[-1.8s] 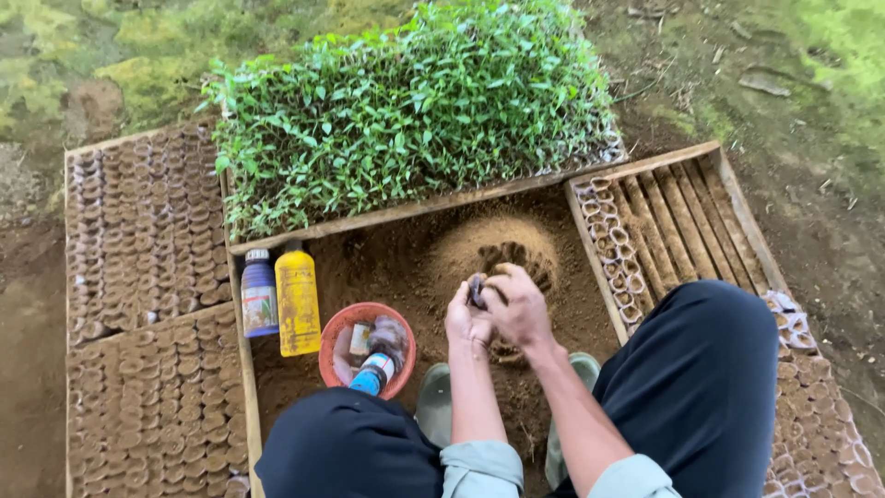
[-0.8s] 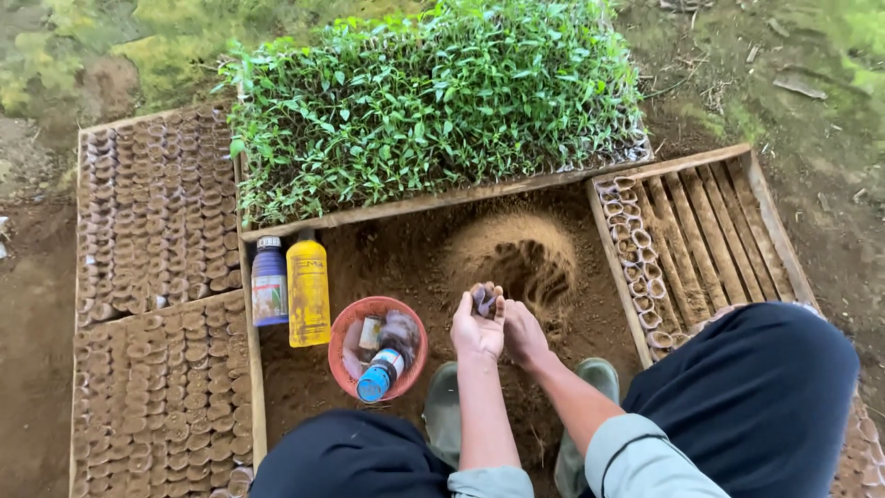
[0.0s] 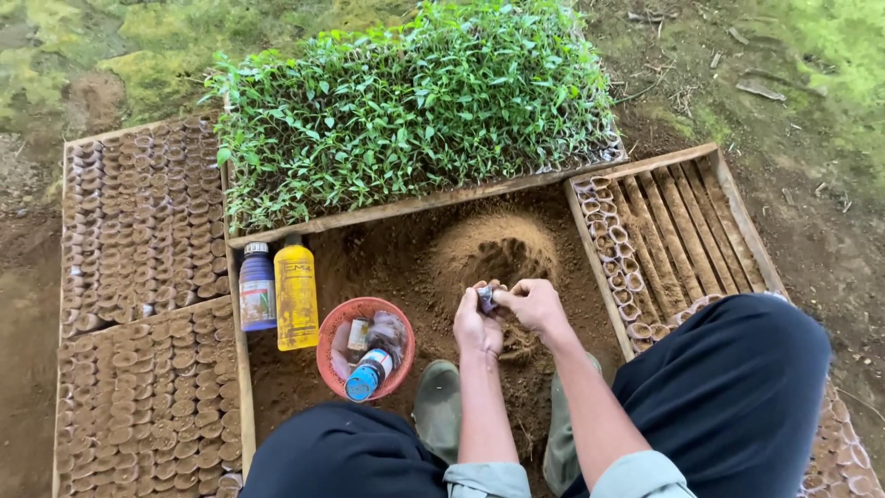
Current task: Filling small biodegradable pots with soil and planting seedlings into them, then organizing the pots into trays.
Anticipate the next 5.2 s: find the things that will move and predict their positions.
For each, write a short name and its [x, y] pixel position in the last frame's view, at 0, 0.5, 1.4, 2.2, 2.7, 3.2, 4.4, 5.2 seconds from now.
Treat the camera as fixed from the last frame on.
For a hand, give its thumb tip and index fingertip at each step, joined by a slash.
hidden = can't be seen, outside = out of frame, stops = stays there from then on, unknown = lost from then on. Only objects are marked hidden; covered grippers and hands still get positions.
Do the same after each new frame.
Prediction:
left hand: [464, 289]/[479, 284] [471, 288]/[485, 284] [479, 286]/[495, 283] [482, 289]/[493, 283] [480, 288]/[493, 285] stops
right hand: [495, 298]/[505, 304] [517, 284]/[515, 281] [518, 297]/[501, 295] [496, 301]/[502, 301] [496, 296]/[503, 298] [496, 333]/[497, 319] [505, 283]/[499, 276] [497, 300]/[490, 296]

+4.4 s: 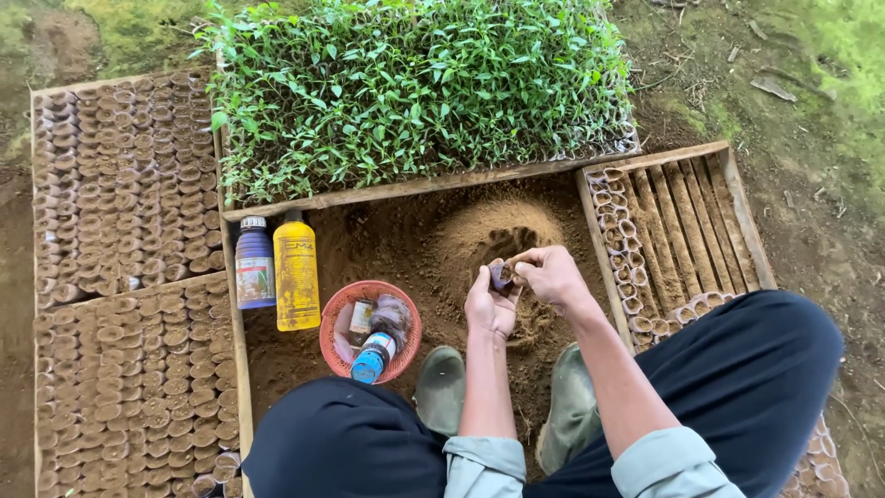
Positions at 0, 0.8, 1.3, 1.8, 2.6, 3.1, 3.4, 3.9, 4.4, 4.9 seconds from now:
small plastic seedling pot: [499, 275] [499, 277] [498, 281] [503, 278] [502, 278] [505, 280] [501, 278] [506, 280] [513, 280] [522, 284]
left hand: [479, 266]/[495, 261] [480, 267]/[495, 264] [481, 270]/[491, 267] [483, 267]/[491, 255] [484, 268]/[491, 258] [486, 267]/[495, 259] [487, 268]/[498, 262] [487, 267]/[503, 261] [493, 267]/[511, 263] [500, 268]/[518, 277]
right hand: [520, 268]/[513, 260] [507, 285]/[500, 280] [526, 273]/[526, 261] [515, 326]/[510, 307] [520, 272]/[511, 260] [518, 270]/[512, 265] [507, 282]/[504, 278] [519, 272]/[520, 265] [514, 282]/[521, 267] [525, 278]/[520, 273]

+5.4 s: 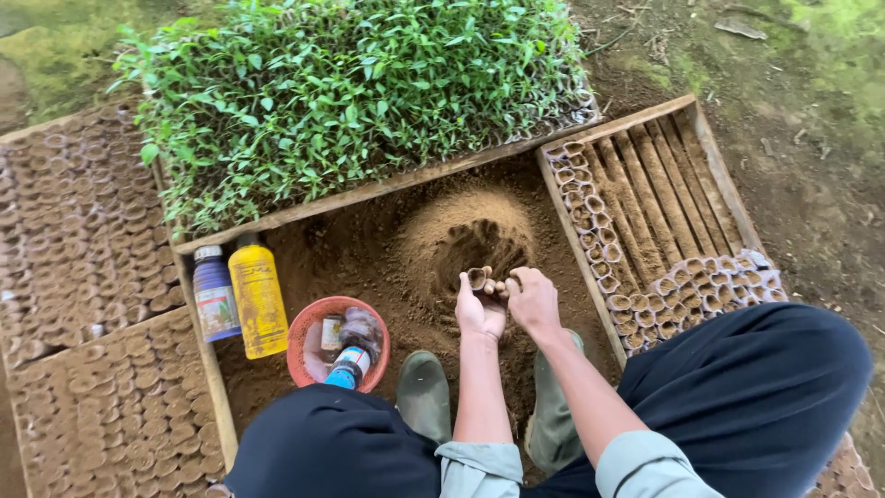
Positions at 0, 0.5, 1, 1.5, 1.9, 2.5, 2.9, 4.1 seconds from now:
small plastic seedling pot: [478, 279] [468, 275] [463, 271] [468, 275] [485, 277] [583, 285] [629, 282] [620, 273]
left hand: [458, 271]/[485, 269] [446, 272]/[472, 263] [440, 269]/[462, 267] [445, 269]/[463, 269] [462, 267]/[481, 270] [562, 268]/[579, 280] [571, 275]/[585, 279] [562, 279]/[570, 284]
right hand: [509, 281]/[509, 276] [497, 320]/[494, 305] [480, 265]/[477, 255] [477, 266]/[468, 260] [489, 273]/[483, 261] [591, 279]/[588, 273] [636, 279]/[636, 273] [620, 271]/[622, 266]

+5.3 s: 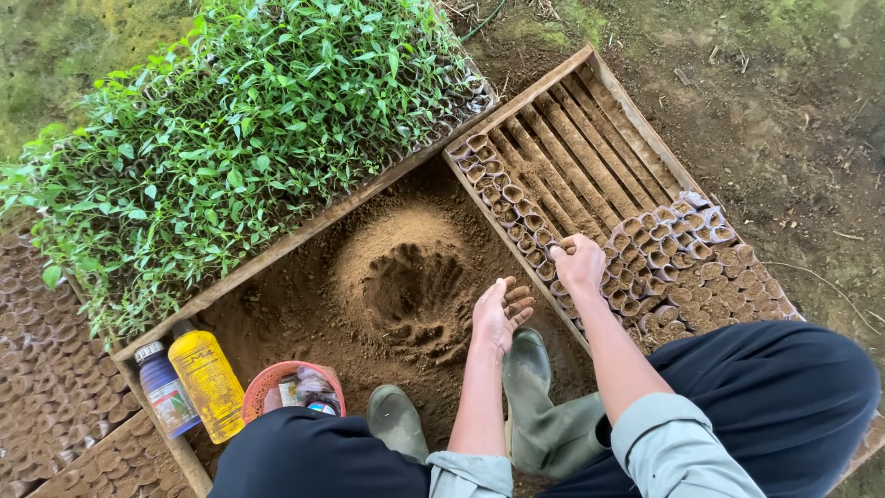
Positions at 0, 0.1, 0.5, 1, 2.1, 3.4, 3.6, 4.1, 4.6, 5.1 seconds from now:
left hand: [498, 279]/[510, 279] [497, 280]/[510, 280] [499, 280]/[510, 280] [498, 281]/[510, 281] [497, 282]/[509, 283] [455, 299]/[449, 297] [421, 316]/[409, 306] [366, 341]/[383, 341] [353, 348]/[353, 338] [315, 373]/[320, 362]
right hand: [552, 251]/[559, 245] [552, 251]/[559, 245] [555, 248]/[562, 243] [558, 249]/[561, 244] [560, 255]/[563, 242] [484, 267]/[480, 255] [432, 292]/[426, 287] [388, 311]/[393, 314] [275, 367]/[275, 361] [241, 416]/[250, 416]

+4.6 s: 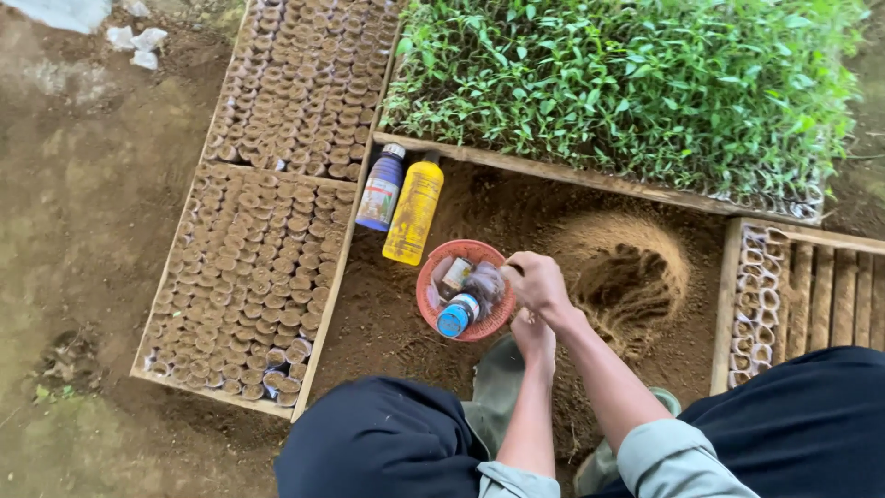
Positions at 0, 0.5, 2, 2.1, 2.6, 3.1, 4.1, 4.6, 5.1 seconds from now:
small plastic seedling pot: hidden hidden [583, 309] [586, 311] [586, 318] [602, 328] [606, 335] [595, 328] [597, 326]
left hand: [540, 309]/[541, 302] [503, 300]/[508, 295] [572, 311]/[577, 317] [578, 315]/[580, 318] [576, 323]/[576, 318] [598, 329]/[596, 327] [601, 334]/[601, 331] [591, 325]/[590, 323] [592, 325]/[591, 323]
right hand: [503, 273]/[503, 268] [438, 278]/[440, 284] [605, 307]/[597, 312] [609, 309]/[601, 314] [603, 320]/[597, 324] [607, 332]/[608, 322] [616, 328]/[616, 323] [595, 346]/[605, 326] [629, 328]/[628, 321]

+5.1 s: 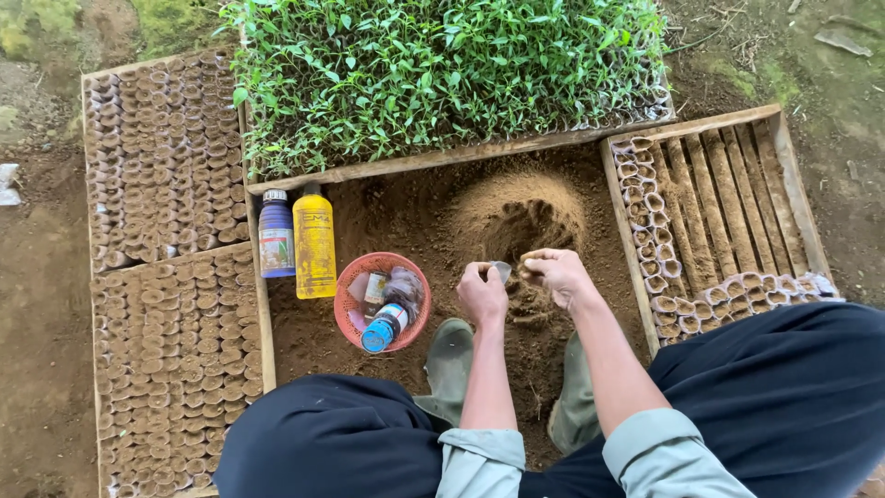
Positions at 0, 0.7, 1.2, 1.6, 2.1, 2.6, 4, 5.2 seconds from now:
left hand: [494, 271]/[494, 271] [508, 268]/[508, 267] [513, 267]/[513, 266] [506, 265]/[505, 265] [489, 263]/[500, 267] [486, 259]/[500, 253] [480, 252]/[495, 248] [485, 252]/[497, 247]
right hand: [527, 262]/[526, 256] [520, 266]/[507, 258] [532, 273]/[515, 262] [520, 277]/[515, 273] [510, 281]/[507, 278] [528, 291]/[550, 288] [515, 255]/[511, 248] [520, 260]/[511, 248]

